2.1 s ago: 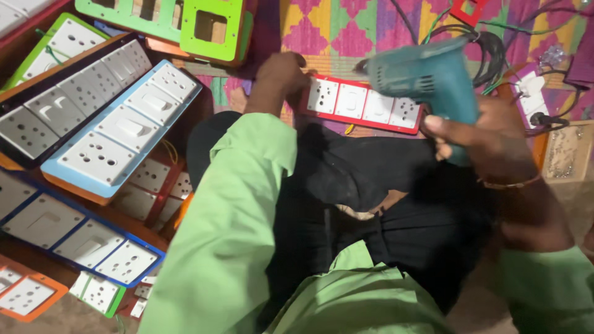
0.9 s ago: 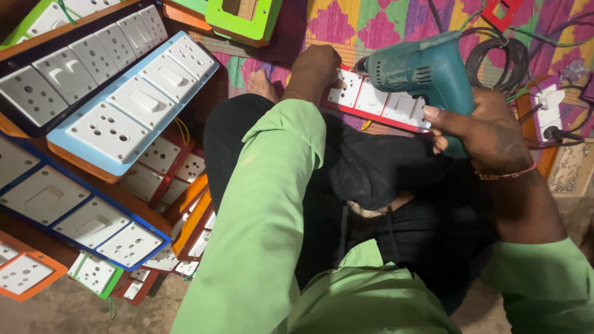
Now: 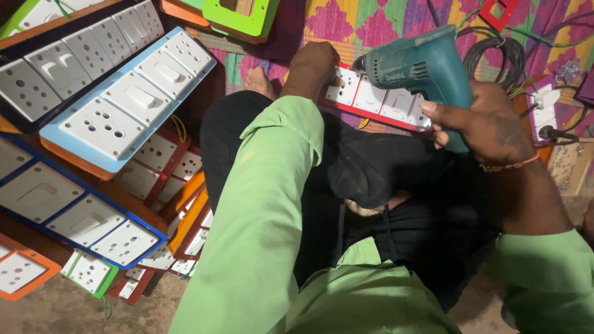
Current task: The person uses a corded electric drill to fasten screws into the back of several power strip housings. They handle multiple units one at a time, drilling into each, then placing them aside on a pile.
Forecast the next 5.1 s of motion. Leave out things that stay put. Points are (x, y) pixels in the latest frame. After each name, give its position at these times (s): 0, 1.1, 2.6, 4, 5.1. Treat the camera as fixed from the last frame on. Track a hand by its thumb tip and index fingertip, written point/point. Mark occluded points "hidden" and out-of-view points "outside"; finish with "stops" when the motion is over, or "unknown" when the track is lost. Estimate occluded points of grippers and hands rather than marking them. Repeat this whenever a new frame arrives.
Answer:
teal corded electric drill: (420, 69) (412, 61) (398, 116) (396, 115) (445, 125)
red power strip with white sockets and switches: (379, 98) (382, 98) (367, 86) (365, 84) (365, 94)
left hand: (336, 83)/(335, 59) (336, 83)/(335, 59) (337, 83)/(334, 58) (337, 84)/(334, 60) (336, 62)/(330, 47)
right hand: (425, 109)/(430, 113) (411, 104)/(432, 109) (407, 158)/(411, 160) (398, 157)/(406, 160) (459, 166)/(451, 164)

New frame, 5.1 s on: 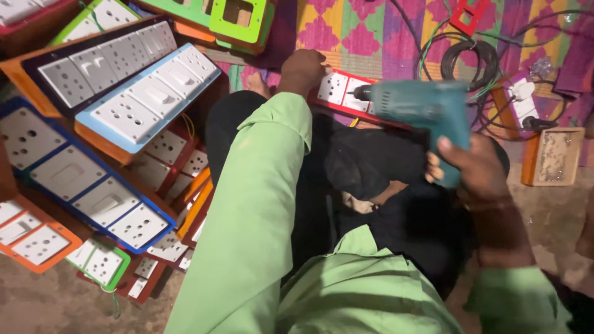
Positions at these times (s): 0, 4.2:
teal corded electric drill: (423, 107) (513, 145)
left hand: (328, 70)/(323, 59) (293, 112)/(282, 95)
right hand: (440, 141)/(434, 143) (523, 170)/(493, 165)

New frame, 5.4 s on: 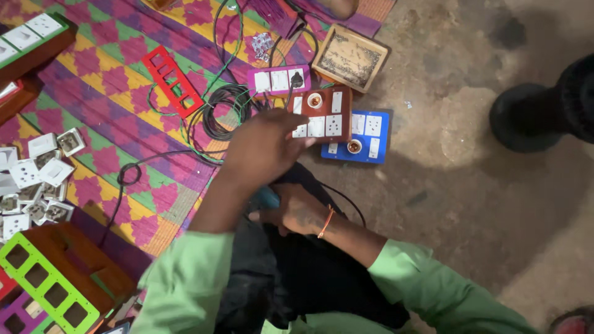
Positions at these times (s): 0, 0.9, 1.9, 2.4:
teal corded electric drill: (265, 197) (232, 172) hidden hidden
brown square switchboard with bulb holder: (320, 113) (325, 116) (336, 112) (337, 103)
left hand: (305, 145)/(300, 125) (319, 111)/(321, 101) (335, 118)/(336, 104) (336, 122)/(347, 107)
right hand: (254, 218)/(264, 211) (265, 206)/(258, 205) (256, 225)/(250, 215) (257, 228)/(252, 215)

